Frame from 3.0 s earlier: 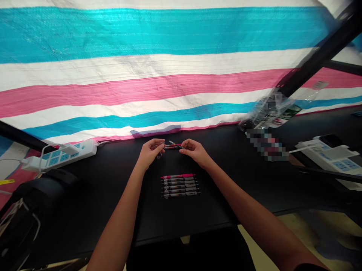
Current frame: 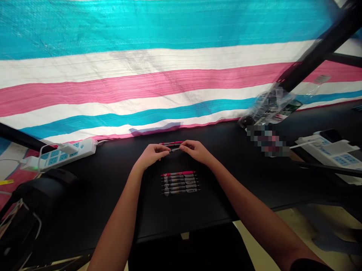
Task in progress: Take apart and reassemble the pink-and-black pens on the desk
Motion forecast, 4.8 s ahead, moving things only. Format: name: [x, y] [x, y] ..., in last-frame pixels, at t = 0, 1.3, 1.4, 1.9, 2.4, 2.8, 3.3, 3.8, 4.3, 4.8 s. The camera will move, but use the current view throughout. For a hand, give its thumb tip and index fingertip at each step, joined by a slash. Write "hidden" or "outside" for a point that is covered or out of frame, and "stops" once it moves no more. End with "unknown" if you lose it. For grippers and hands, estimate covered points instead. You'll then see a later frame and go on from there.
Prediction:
black and grey pen: [174, 150] [169, 144] [170, 143] [162, 147] [160, 148] [159, 148] [162, 150] stops
left hand: [170, 153]/[171, 151] [166, 142]/[165, 137] [157, 135]/[163, 137] [142, 141]/[147, 148] [140, 141]/[147, 149] [139, 142]/[146, 149] [145, 142]/[149, 150] stops
right hand: [180, 148]/[181, 150] [181, 143]/[184, 153] [180, 145]/[182, 152] [177, 150]/[180, 153] [177, 153]/[178, 155] [176, 155]/[177, 156] [177, 155]/[177, 157] [174, 156]/[174, 155] stops

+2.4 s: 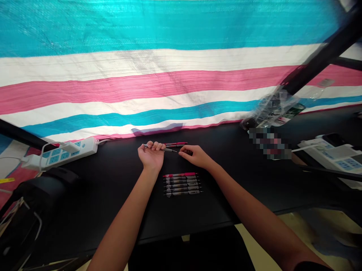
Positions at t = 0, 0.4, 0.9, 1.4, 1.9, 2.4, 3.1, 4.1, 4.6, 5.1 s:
black and grey pen: [162, 148] [161, 148] [164, 150] [168, 151] [168, 150] [168, 150] [167, 150] [167, 149] [175, 145] [174, 149]
left hand: [143, 141]/[149, 148] [141, 141]/[149, 149] [147, 142]/[151, 150] [150, 143]/[154, 151] [148, 143]/[153, 150] [148, 143]/[152, 150] [147, 143]/[153, 150] [145, 141]/[154, 148] [164, 142]/[164, 145] [163, 150]/[161, 150]
right hand: [179, 153]/[180, 155] [179, 155]/[179, 156] [179, 155]/[179, 157] [176, 156]/[176, 155] [176, 156]/[177, 153] [176, 155]/[176, 153] [176, 155]/[177, 153] [177, 155]/[177, 153] [185, 145]/[185, 146] [183, 150]/[183, 147]

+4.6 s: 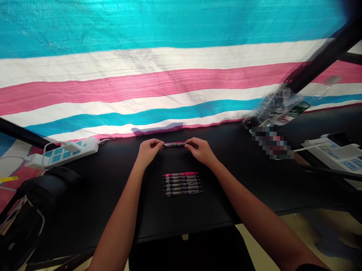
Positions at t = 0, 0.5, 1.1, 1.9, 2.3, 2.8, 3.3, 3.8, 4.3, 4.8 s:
pink pen: [180, 174] [180, 174] [180, 174] [180, 174] [180, 168] [176, 152] stops
left hand: [164, 142]/[164, 145] [162, 149]/[161, 149] [161, 150]/[162, 149] [177, 158]/[171, 162] [180, 167]/[179, 169] [172, 152]/[173, 153] [172, 150]/[170, 157] [173, 152]/[173, 153] [172, 151]/[174, 154] [172, 152]/[175, 151]
right hand: [185, 145]/[185, 146] [183, 150]/[182, 147] [185, 149]/[185, 149] [187, 145]/[186, 147] [186, 145]/[185, 148] [182, 150]/[185, 158] [180, 151]/[181, 154] [180, 150]/[182, 155] [180, 152]/[180, 151] [180, 152]/[181, 154]

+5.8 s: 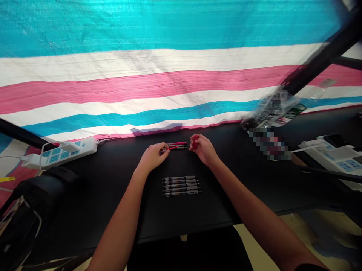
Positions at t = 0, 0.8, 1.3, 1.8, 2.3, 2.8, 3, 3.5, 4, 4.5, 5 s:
right hand: [192, 140]/[193, 139] [182, 147]/[181, 146] [183, 145]/[183, 144] [182, 148]/[184, 147] [183, 145]/[184, 146] [182, 146]/[186, 146] [183, 145]/[185, 146] stops

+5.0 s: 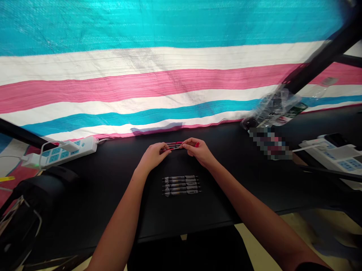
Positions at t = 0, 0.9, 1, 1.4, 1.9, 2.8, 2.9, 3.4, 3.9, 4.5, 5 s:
right hand: [182, 144]/[183, 145] [183, 145]/[183, 145] [182, 145]/[183, 145] [182, 146]/[182, 146] [183, 142]/[180, 144] [182, 148]/[184, 145] [182, 147]/[184, 144] [181, 146]/[186, 145] [181, 146]/[186, 145] [181, 147]/[185, 146] [178, 151]/[179, 148]

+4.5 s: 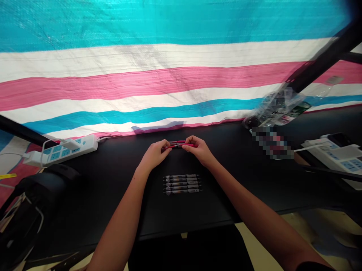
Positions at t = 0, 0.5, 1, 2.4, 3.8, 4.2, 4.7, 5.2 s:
left hand: [170, 150]/[170, 150] [173, 151]/[171, 152] [172, 151]/[169, 152] [167, 140]/[163, 136] [169, 144]/[169, 140] [169, 148]/[171, 145] [172, 152]/[174, 150] [171, 151]/[172, 150]
right hand: [182, 146]/[186, 145] [179, 150]/[180, 147] [179, 150]/[180, 149] [184, 141]/[184, 143] [183, 143]/[184, 145] [184, 144]/[182, 142] [180, 147]/[182, 151] [183, 145]/[184, 150]

